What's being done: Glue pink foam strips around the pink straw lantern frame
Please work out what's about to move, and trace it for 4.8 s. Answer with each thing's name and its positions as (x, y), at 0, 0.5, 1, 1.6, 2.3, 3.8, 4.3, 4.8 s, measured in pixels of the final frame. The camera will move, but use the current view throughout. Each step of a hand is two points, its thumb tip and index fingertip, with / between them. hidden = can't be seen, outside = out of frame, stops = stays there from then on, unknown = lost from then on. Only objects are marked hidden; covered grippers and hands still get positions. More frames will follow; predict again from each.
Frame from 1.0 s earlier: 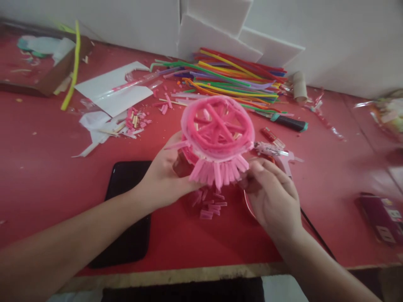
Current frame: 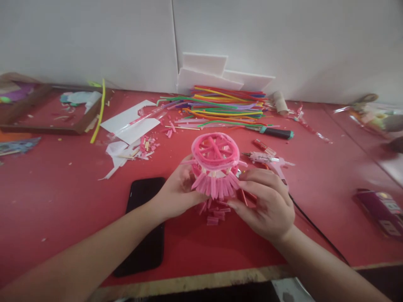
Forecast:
small pink foam strip: (242, 164) (244, 164) (245, 167) (248, 169) (247, 166) (241, 192) stops
right hand: (228, 195)/(236, 187) (234, 194)/(235, 192) (237, 192)/(236, 188) (238, 193)/(234, 192) (240, 198)/(239, 194) (240, 187)/(238, 188) stops

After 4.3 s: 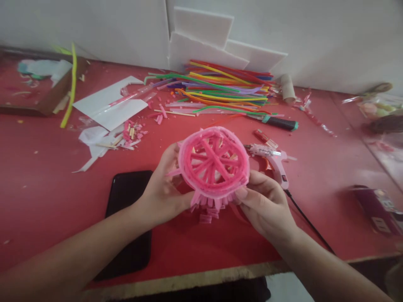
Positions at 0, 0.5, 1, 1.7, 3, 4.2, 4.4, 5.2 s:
pink straw lantern frame: hidden hidden (220, 169) (220, 168) hidden (211, 156) (213, 158) (181, 135)
small pink foam strip: (238, 195) (238, 196) (239, 198) (238, 200) hidden (235, 178) (236, 181) (209, 147)
right hand: (235, 190)/(237, 193) (235, 189)/(236, 191) (235, 191)/(237, 192) (233, 193)/(237, 192) (244, 186)/(238, 188) (230, 199)/(227, 195) (228, 197)/(229, 196) (289, 144)/(283, 164)

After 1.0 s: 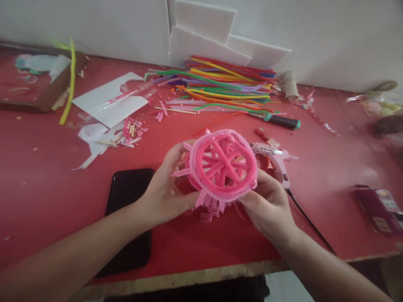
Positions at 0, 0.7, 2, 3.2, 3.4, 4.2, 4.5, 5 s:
pink straw lantern frame: (221, 168) (222, 166) hidden (213, 155) (215, 157) (182, 133) (172, 126) (181, 137)
small pink foam strip: (241, 197) (240, 199) hidden (236, 177) (237, 180) (210, 145) (203, 120) (217, 131)
right hand: (237, 191)/(238, 191) (235, 192)/(238, 191) (246, 185)/(239, 187) (231, 198)/(228, 194) (229, 197)/(230, 195) (292, 142)/(285, 163) (243, 150)/(238, 153) (226, 133)/(225, 127)

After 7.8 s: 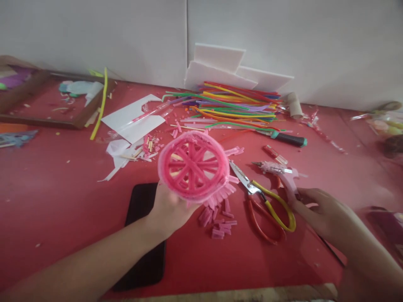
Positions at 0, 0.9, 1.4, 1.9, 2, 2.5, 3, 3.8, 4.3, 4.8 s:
pink straw lantern frame: (194, 168) (193, 154) (195, 158) (198, 160) (198, 160) (188, 151) (194, 154) (221, 171) stops
pink hot glue gun: (282, 174) (285, 188) (288, 207) (286, 207) (286, 207) (280, 175) (275, 170) (278, 176) stops
small pink foam strip: (233, 180) (221, 163) (227, 172) (228, 174) (229, 174) (219, 160) (225, 167) (247, 192) (248, 200) (248, 192)
left hand: (216, 192)/(207, 183) (222, 185)/(205, 179) (214, 193)/(209, 173) (217, 195)/(205, 173) (217, 195)/(205, 173) (217, 182)/(202, 177) (224, 186)/(211, 166) (236, 202)/(218, 172) unknown

